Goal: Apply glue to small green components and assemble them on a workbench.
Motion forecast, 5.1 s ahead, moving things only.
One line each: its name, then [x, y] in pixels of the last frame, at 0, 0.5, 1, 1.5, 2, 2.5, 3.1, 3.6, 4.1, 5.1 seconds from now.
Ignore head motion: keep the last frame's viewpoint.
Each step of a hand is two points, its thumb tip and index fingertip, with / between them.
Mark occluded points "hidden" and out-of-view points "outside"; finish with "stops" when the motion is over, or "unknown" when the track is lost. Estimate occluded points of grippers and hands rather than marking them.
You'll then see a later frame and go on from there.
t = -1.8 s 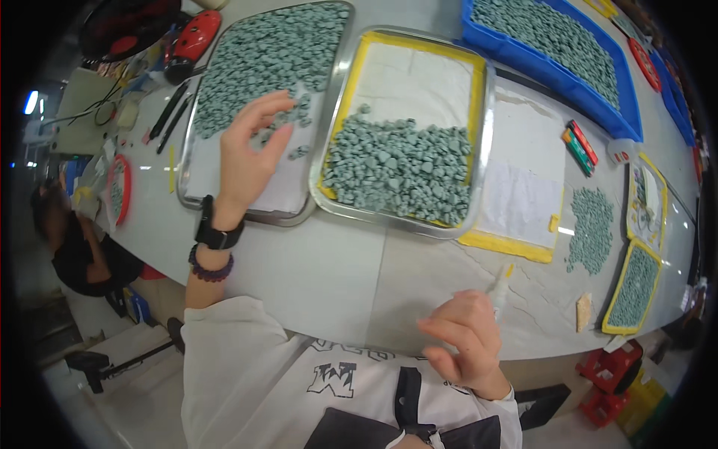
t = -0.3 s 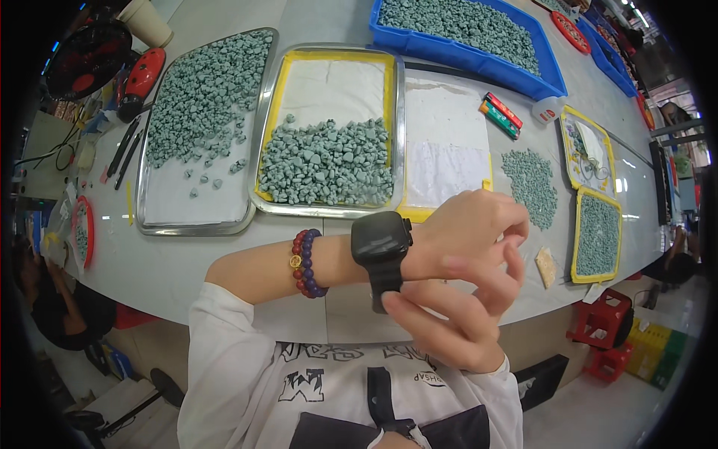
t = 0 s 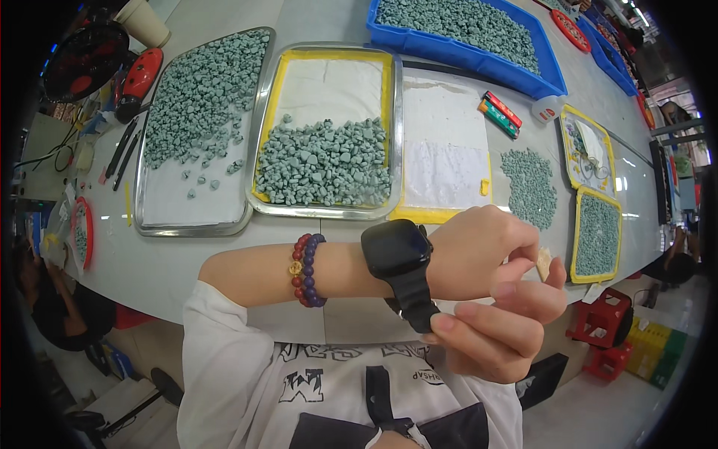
left hand: [514, 264]/[518, 257] [437, 268]/[441, 260] [500, 283]/[501, 279] [544, 180]/[549, 194] [543, 175]/[546, 179] [545, 171]/[542, 171] [532, 129]/[536, 120] [543, 105]/[561, 129] [599, 244]/[612, 220] [538, 275]/[548, 261]
right hand: [436, 330]/[437, 317] [387, 280]/[396, 263] [437, 317]/[441, 326] [390, 292]/[447, 268] [384, 269]/[416, 270] [358, 294]/[386, 279] [370, 259]/[393, 252] [376, 262]/[398, 265] [379, 300]/[416, 264] [383, 344]/[406, 242]

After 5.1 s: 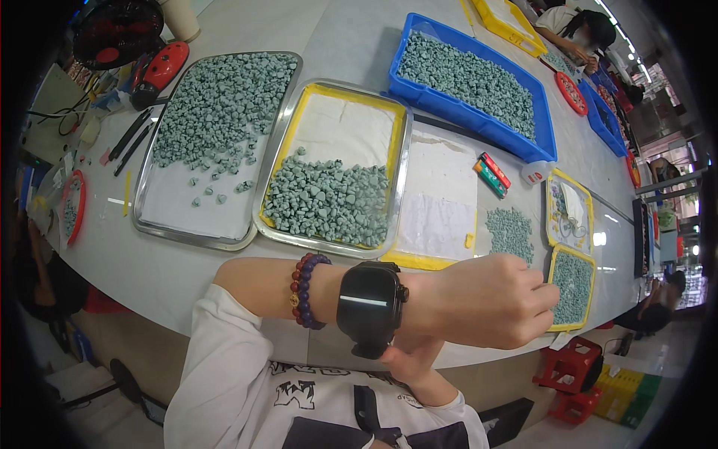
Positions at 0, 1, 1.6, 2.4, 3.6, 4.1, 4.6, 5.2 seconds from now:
left hand: [509, 320]/[519, 308] [514, 317]/[518, 308] [500, 260]/[493, 256] [548, 210]/[542, 247] [550, 211]/[545, 235] [552, 215]/[546, 237] unknown
right hand: [368, 368]/[396, 282] [359, 344]/[379, 296] [361, 316]/[368, 307] [369, 307]/[380, 287] [377, 303]/[404, 298] [372, 307]/[402, 297] [377, 309]/[403, 303] [389, 298]/[389, 286]

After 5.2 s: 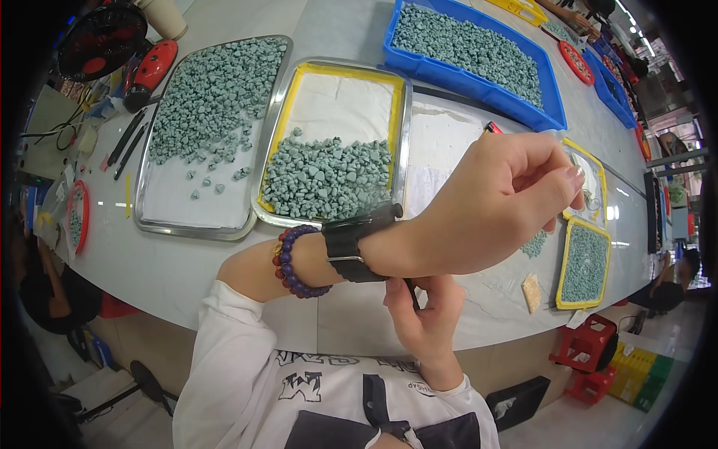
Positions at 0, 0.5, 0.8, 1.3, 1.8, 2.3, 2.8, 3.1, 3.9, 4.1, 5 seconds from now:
left hand: [576, 176]/[568, 205] [593, 346]/[570, 355] [566, 353]/[545, 349] [554, 301]/[541, 285] [544, 266]/[535, 256] [556, 253]/[553, 249] [564, 220]/[558, 235] [563, 237]/[555, 245] [463, 292]/[468, 280] [423, 287]/[435, 273] [435, 270]/[461, 250]
right hand: [396, 279]/[396, 267] [594, 394]/[579, 400] [510, 336]/[483, 321] [428, 280]/[421, 270] [404, 299]/[402, 277] [413, 306]/[410, 263] [405, 312]/[397, 289] [403, 298]/[410, 262] [371, 324]/[387, 222] [389, 317]/[377, 222] [386, 295]/[348, 227]

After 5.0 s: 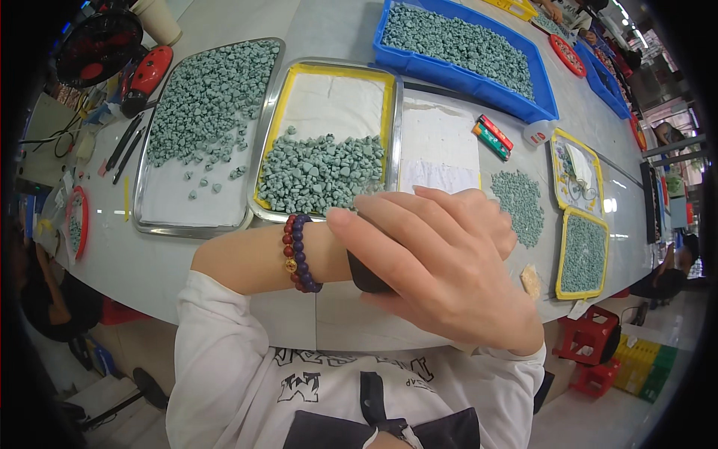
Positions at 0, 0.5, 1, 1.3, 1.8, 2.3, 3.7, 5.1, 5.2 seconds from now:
left hand: [430, 260]/[456, 239] [462, 246]/[473, 236] [505, 145]/[506, 157] [463, 78]/[472, 91] [437, 65]/[450, 75] [445, 61]/[461, 77] [483, 129]/[479, 127] [493, 174]/[487, 180] [490, 173]/[485, 181]
right hand: [382, 285]/[340, 213] [373, 280]/[336, 227] [379, 261]/[397, 231] [369, 225]/[378, 199] [371, 223]/[372, 198] [373, 258]/[358, 230] [368, 221]/[358, 208] [375, 230]/[367, 204] [375, 233]/[367, 207]

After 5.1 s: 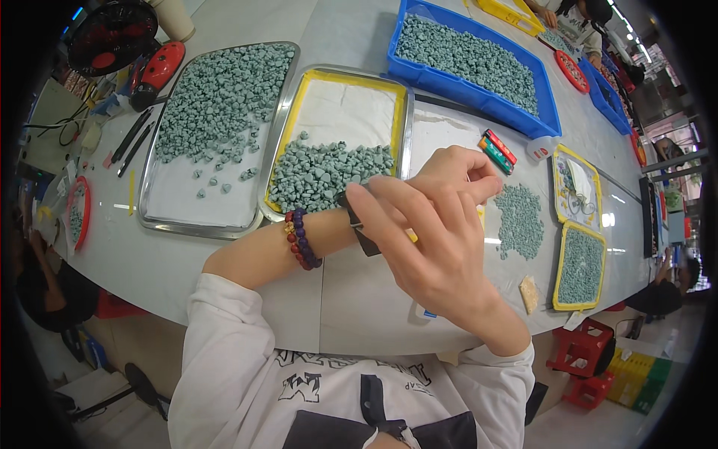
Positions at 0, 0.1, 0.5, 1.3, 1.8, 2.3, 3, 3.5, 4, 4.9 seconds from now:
glue bottle with yellow nozzle: [427, 311] [427, 311] [427, 311] [427, 311] [427, 311] [427, 311] [427, 311] [463, 318] [428, 313] [435, 312]
left hand: [498, 187]/[491, 193] [495, 187]/[489, 194] [472, 196]/[467, 190] [482, 236]/[481, 227] [429, 251]/[424, 239] [433, 258]/[428, 247] [310, 116]/[311, 109] [335, 187]/[350, 174] [374, 294]/[384, 280] [369, 292]/[390, 267]
right hand: [386, 237]/[381, 211] [386, 240]/[381, 215] [366, 279]/[365, 263] [373, 319]/[359, 301] [381, 268]/[347, 208] [374, 277]/[340, 215] [474, 305]/[506, 219] [414, 345]/[447, 298] [380, 305]/[408, 298] [438, 366]/[413, 293]

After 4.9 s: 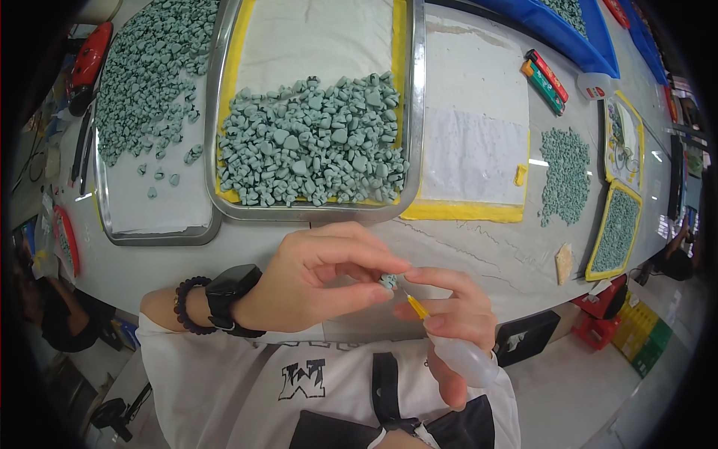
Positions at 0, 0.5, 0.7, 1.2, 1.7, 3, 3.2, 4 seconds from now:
glue bottle with yellow nozzle: [459, 354] [457, 350] [456, 349] [459, 350] [459, 350] [451, 268] stops
small green stone-like component: [389, 281] [387, 281] [386, 280] [386, 281] [385, 280] [373, 281] [386, 284] [393, 295]
right hand: [453, 414]/[431, 318] [453, 394]/[422, 311] [450, 386]/[421, 311] [449, 377]/[427, 314] [440, 372]/[429, 318] [551, 231]/[557, 228] [518, 286]/[524, 285] [404, 298]/[411, 290]

